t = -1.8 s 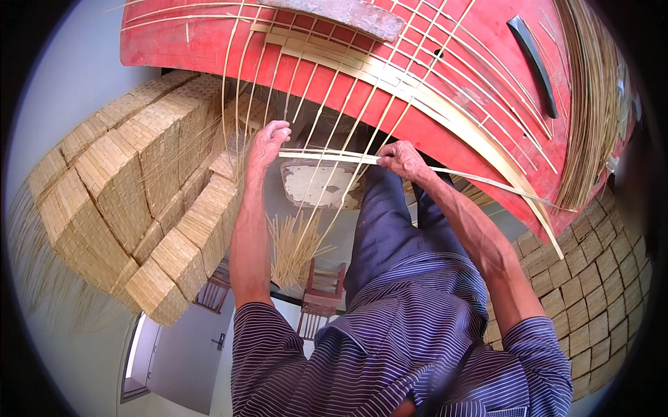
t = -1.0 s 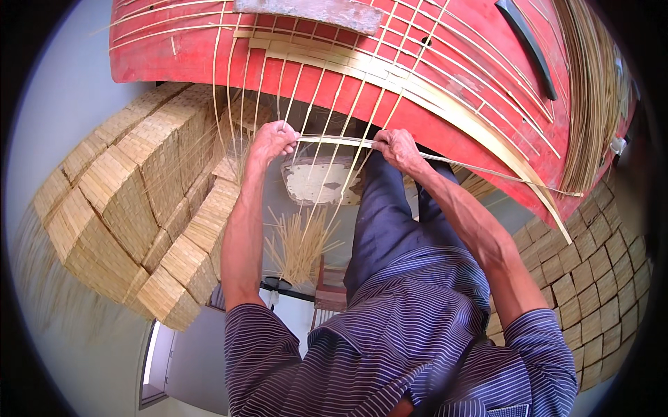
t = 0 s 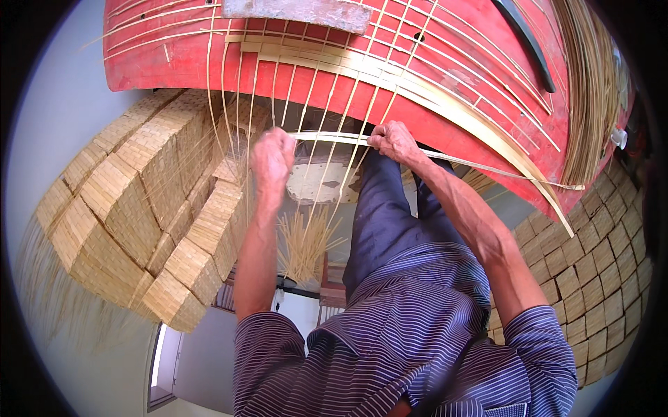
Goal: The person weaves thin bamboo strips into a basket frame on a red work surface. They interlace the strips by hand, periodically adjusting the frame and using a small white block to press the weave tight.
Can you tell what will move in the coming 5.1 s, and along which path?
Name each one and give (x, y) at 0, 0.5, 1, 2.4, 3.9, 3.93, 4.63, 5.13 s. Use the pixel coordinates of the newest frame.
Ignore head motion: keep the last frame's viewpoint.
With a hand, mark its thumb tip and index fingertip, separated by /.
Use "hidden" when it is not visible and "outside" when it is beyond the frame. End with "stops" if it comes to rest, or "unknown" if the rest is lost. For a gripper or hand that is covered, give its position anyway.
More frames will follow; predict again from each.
pair of pale flat bamboo strips: (426, 153) (426, 154) (424, 152) (431, 137) (425, 108) (425, 108) (426, 105) (418, 106)
left hand: (298, 145)/(286, 138) (312, 154)/(305, 161) (276, 120)/(269, 112) (277, 94)/(277, 95) (288, 74)/(289, 79) (287, 74)/(289, 79) (310, 84)/(321, 58) (315, 78)/(324, 60)
right hand: (372, 141)/(373, 143) (370, 142)/(369, 142) (369, 140)/(370, 140) (373, 116)/(379, 118) (368, 96)/(364, 87) (368, 96)/(364, 87) (367, 86)/(364, 81) (369, 85)/(366, 77)

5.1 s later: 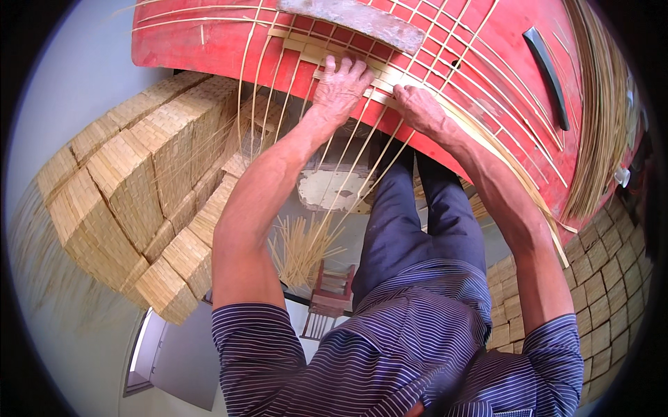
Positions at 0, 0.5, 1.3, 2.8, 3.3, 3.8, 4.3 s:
pair of pale flat bamboo strips: (447, 129) (451, 130) (458, 145) (472, 156) (473, 157) (466, 158) (464, 155)
left hand: (354, 86)/(366, 71) (352, 86)/(367, 71) (413, 118)/(406, 112) (412, 112)/(404, 110) (411, 112)/(405, 106) (414, 113)/(409, 106) (415, 114)/(410, 108)
right hand: (403, 102)/(401, 94) (405, 101)/(403, 94) (468, 154)/(474, 154) (436, 129)/(436, 135) (433, 128)/(433, 138) (422, 122)/(418, 132) (411, 116)/(412, 127)

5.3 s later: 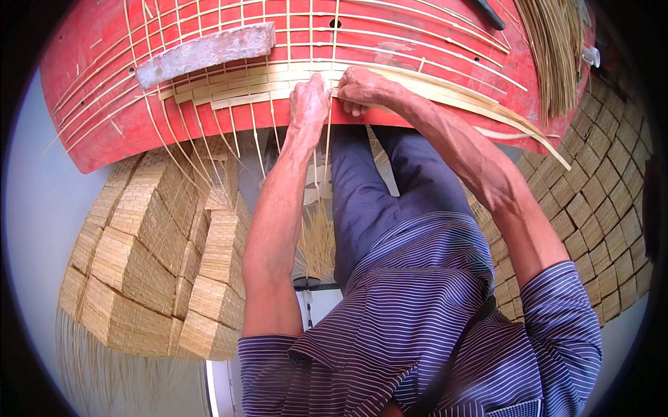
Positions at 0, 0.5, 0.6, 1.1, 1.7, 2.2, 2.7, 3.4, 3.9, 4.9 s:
pair of pale flat bamboo strips: (399, 104) (404, 107) (398, 102) (425, 104) (425, 101) (428, 100) (426, 100) (410, 97) (405, 97) (441, 108)
left hand: (329, 88)/(319, 83) (327, 86)/(318, 84) (328, 87)/(318, 85) (333, 94)/(310, 93) (329, 91)/(301, 93) (393, 93)/(382, 96) (393, 92)/(384, 95) (397, 90)/(387, 92) (401, 91)/(390, 90) (391, 98)/(377, 93)
right hand: (342, 93)/(344, 106) (345, 95)/(349, 108) (367, 98)/(374, 106) (447, 109)/(451, 112) (436, 101)/(442, 109) (438, 101)/(441, 100) (440, 101)/(442, 104) (417, 101)/(419, 110) (407, 97)/(407, 109) (515, 140)/(516, 142)

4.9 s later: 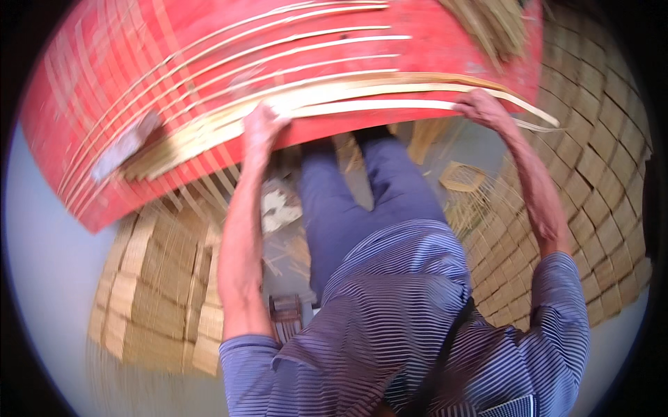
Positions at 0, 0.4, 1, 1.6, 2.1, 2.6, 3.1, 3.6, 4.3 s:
pair of pale flat bamboo strips: (339, 107) (356, 100) (363, 98) (362, 97) (361, 98) (364, 98) stops
left hand: (287, 118)/(271, 119) (283, 117)/(260, 126) (279, 115)/(259, 127) (280, 114)/(261, 126) (280, 115)/(260, 126) stops
right hand: (455, 107)/(460, 109) (452, 99)/(457, 102) (450, 93)/(454, 95) (450, 91)/(452, 95) (451, 92)/(455, 96) (486, 98)/(488, 99) (494, 95)/(494, 97) (493, 96)/(492, 97) (492, 94)/(490, 92)

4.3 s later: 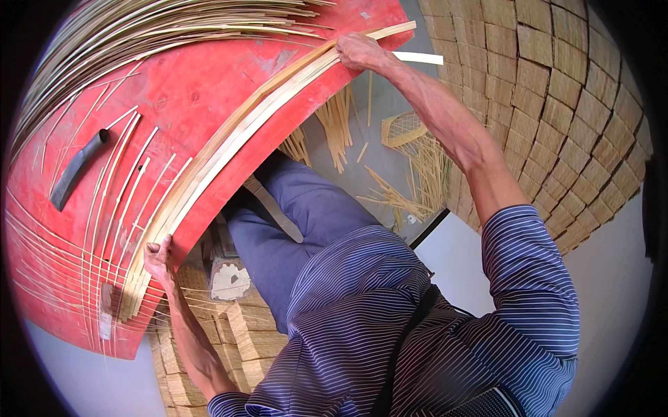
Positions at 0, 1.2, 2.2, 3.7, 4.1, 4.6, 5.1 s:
pair of pale flat bamboo strips: (224, 160) (206, 172) (164, 237) (149, 222) (149, 222) (149, 222) (158, 227)
left hand: (166, 235)/(160, 253) (178, 214)/(167, 228) (181, 260)/(176, 250) (136, 311)/(131, 303) (162, 315)/(162, 306) (131, 200)/(131, 194) (140, 246)/(143, 243)
right hand: (345, 55)/(344, 53) (370, 40)/(372, 36) (160, 273)/(135, 282) (140, 272)/(139, 271) (136, 274)/(134, 271) (134, 279)/(131, 278) (155, 220)/(163, 228)

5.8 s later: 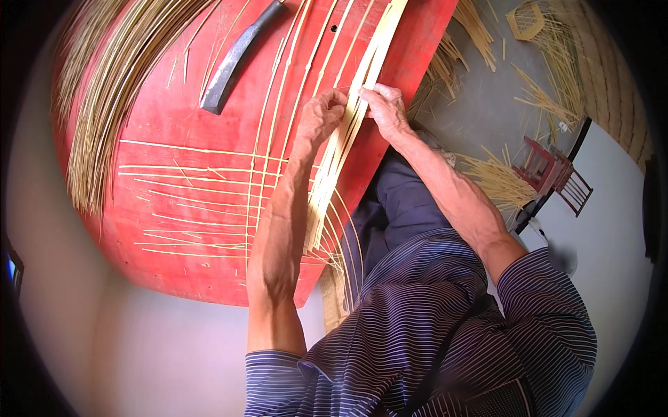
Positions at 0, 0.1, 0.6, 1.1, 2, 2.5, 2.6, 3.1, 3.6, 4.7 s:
pair of pale flat bamboo strips: (361, 104) (362, 103) (371, 104) (374, 99) (379, 90) (375, 87) (373, 88) (370, 87) (361, 111) (357, 113)
long tan flat bamboo strips: (352, 99) (353, 99) (336, 92) (335, 94) (350, 74) (344, 72) (343, 70) (353, 41) (213, 125) (231, 123)
left hand: (342, 110)/(347, 104) (349, 108)/(353, 101) (347, 111)/(347, 110) (338, 124)/(338, 119) (342, 112)/(336, 112) (335, 114)/(331, 113) (338, 114)/(336, 112) (351, 63)/(347, 58) (222, 124)/(219, 118) (319, 163)/(321, 160)
right hand: (360, 89)/(361, 98) (361, 90)/(361, 98) (359, 93)/(358, 98) (365, 101)/(367, 107) (361, 97)/(354, 93) (354, 100)/(349, 98) (352, 98)/(347, 97) (353, 91)/(348, 92) (354, 89)/(345, 90) (344, 108)/(338, 108)

